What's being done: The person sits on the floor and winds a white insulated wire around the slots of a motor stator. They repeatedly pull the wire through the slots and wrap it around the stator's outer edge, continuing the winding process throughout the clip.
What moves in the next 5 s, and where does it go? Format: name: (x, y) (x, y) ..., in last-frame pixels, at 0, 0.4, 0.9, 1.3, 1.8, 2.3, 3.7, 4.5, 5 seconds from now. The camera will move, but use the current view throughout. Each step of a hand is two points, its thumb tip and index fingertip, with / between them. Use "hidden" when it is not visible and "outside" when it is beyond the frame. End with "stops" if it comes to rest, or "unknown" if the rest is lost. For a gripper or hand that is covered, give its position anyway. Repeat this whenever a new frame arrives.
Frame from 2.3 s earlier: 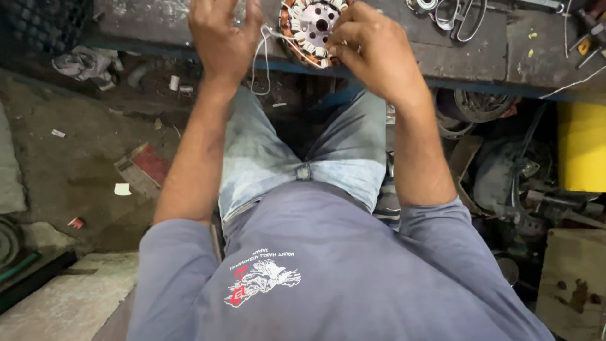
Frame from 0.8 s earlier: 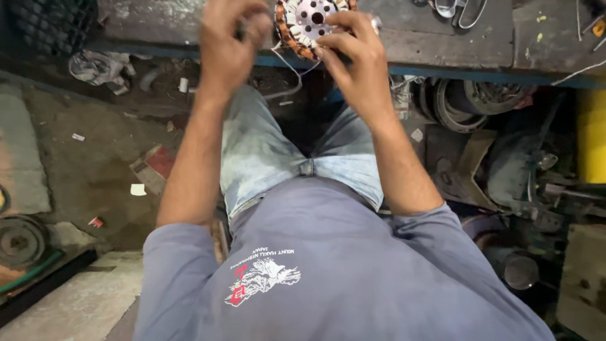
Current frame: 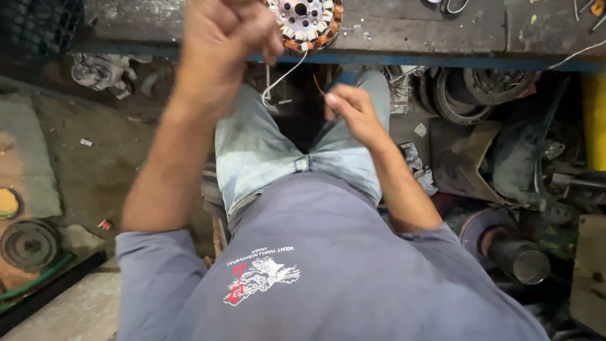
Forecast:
white cord: (282, 78) (371, 111) (364, 128) (325, 86) (352, 93) (353, 92) (326, 91) (319, 84) (322, 81)
left hand: (273, 19)/(275, 28) (331, 47)/(344, 6) (336, 69)/(375, 16) unknown
right hand: (333, 99)/(334, 112) (436, 173)/(432, 178) (393, 119)/(401, 104) (339, 117)/(342, 135) (381, 128)/(382, 145) (389, 125)/(386, 137) (337, 114)/(332, 126) (345, 97)/(347, 120) (353, 92)/(356, 115)

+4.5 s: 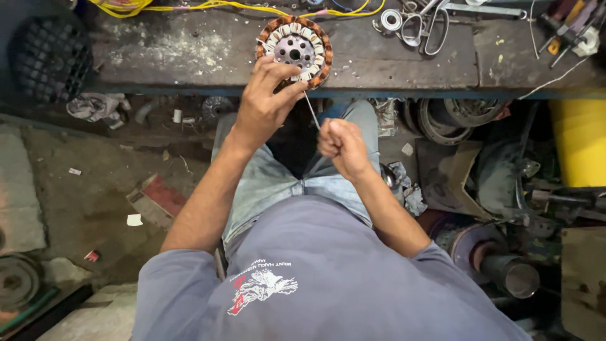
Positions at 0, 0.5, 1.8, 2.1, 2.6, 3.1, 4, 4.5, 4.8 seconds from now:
white cord: (312, 111) (314, 108) (305, 114) (319, 104) (324, 124) (299, 104) (319, 119) (312, 133) (319, 151)
left hand: (300, 94)/(304, 82) (301, 90)/(304, 77) (321, 135)/(316, 128) (265, 95)/(270, 102) (305, 118)/(303, 127) (338, 132)/(332, 112) (313, 140)/(302, 137) (310, 134)/(312, 112) (317, 131)/(320, 121)
right hand: (336, 123)/(338, 143) (343, 117)/(346, 138) (339, 134)/(339, 136) (387, 119)/(382, 123) (346, 131)/(346, 131) (344, 133)/(343, 135) (357, 99)/(353, 99) (322, 131)/(322, 129) (326, 132)/(325, 129)

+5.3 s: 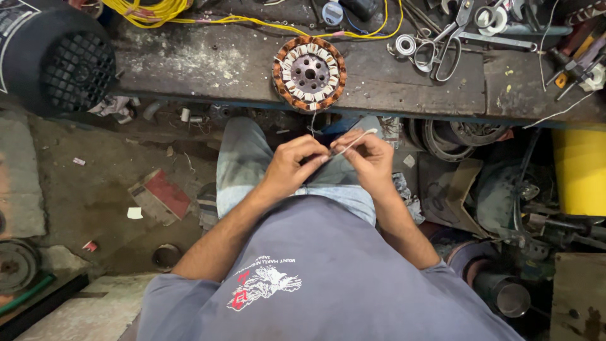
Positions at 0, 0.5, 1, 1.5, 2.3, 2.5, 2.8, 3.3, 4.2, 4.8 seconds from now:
white cord: (347, 148) (327, 152) (349, 88) (345, 76) (317, 81) (315, 72) (314, 78) (303, 105) (308, 73) (305, 75)
round copper-wound motor stator: (310, 74) (310, 74) (302, 75) (301, 74) (297, 78) (297, 76) (297, 70) (306, 70) (314, 65) (311, 66)
left hand: (325, 159)/(326, 154) (322, 152)/(320, 120) (306, 122)/(309, 106) (304, 116)/(307, 105) (297, 130)/(296, 121) (304, 127)/(306, 119) (303, 115)/(313, 116) (294, 121)/(300, 124) (282, 42)/(275, 42) (281, 40)/(277, 39)
right hand: (342, 148)/(342, 144) (333, 160)/(330, 154) (339, 85)/(341, 80) (334, 82)/(335, 76) (315, 85)/(313, 82) (313, 81)/(316, 81) (315, 77)/(318, 79) (318, 80)/(320, 78) (328, 84)/(326, 70) (323, 75)/(327, 72)

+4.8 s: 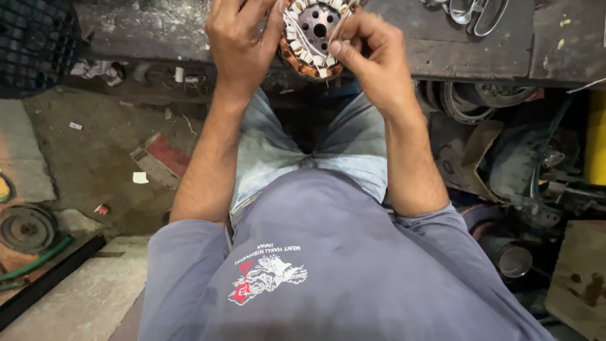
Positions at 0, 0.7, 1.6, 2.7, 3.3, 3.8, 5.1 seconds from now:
white cord: (311, 45) (307, 40) (277, 49) (236, 50) (232, 51) (312, 99) (374, 121)
round copper-wound motor stator: (318, 33) (318, 31) (318, 35) (317, 38) (331, 57) stops
left hand: (281, 0)/outside (280, 1)/outside (276, 7)/(266, 7) (322, 66)/(317, 60) (308, 50)/(305, 47) (309, 92)/(327, 60) (329, 53)/(355, 33)
right hand: (332, 44)/(337, 40) (324, 51)/(329, 47) (320, 101)/(338, 91) (317, 91)/(326, 83) (322, 95)/(330, 95) (380, 133)/(384, 134) (436, 175)/(437, 174)

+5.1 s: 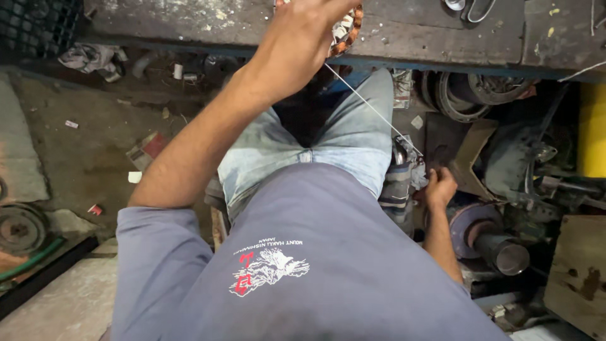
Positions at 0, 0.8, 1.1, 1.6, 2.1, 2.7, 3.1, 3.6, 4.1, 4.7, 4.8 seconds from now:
white cord: (369, 106) (326, 96) (349, 97) (369, 90) (365, 94) (334, 104) (330, 99) (316, 99) (320, 99) (315, 63) (318, 83)
round copper-wound motor stator: (322, 17) (309, 17) (305, 18) (303, 21) (303, 19) (305, 19) (298, 18) (301, 19) (305, 17) (310, 16) (310, 16)
left hand: (326, 25)/(352, 2) (324, 18)/(322, 6) (318, 31)/(319, 20) (312, 54)/(321, 46) (309, 62)/(310, 52) (311, 63)/(308, 52) (305, 65)/(305, 54) (303, 65)/(300, 54) (303, 67)/(311, 53) (327, 103)/(330, 88) (336, 130)/(338, 108)
right hand: (429, 165)/(430, 165) (333, 131)/(333, 138) (386, 142)/(382, 157) (422, 123)/(412, 140) (421, 119)/(411, 128) (381, 149)/(383, 168) (367, 121)/(366, 140) (322, 116)/(326, 132) (297, 145)/(323, 140) (314, 129)/(320, 128) (327, 137)/(329, 132)

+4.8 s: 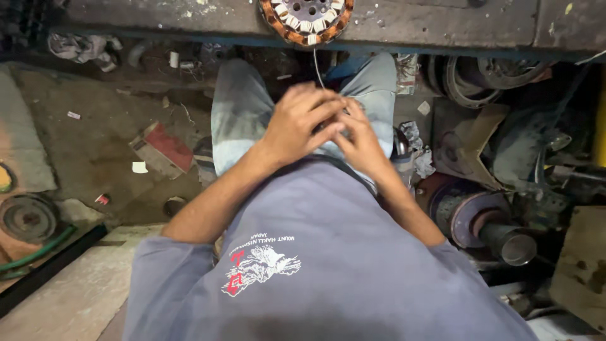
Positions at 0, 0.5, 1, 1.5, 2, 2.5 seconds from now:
white cord: (318, 74) (315, 93) (352, 112) (316, 78) (346, 113) (304, 81)
left hand: (337, 122)/(339, 100) (348, 137)/(345, 120) (337, 118)/(341, 102) (235, 60)/(255, 69) (333, 109)/(323, 121) (259, 62)/(244, 89)
right hand: (328, 129)/(331, 124) (356, 119)/(359, 114) (380, 109)/(376, 111) (402, 102)/(402, 96) (366, 112)/(364, 107) (398, 100)/(397, 92)

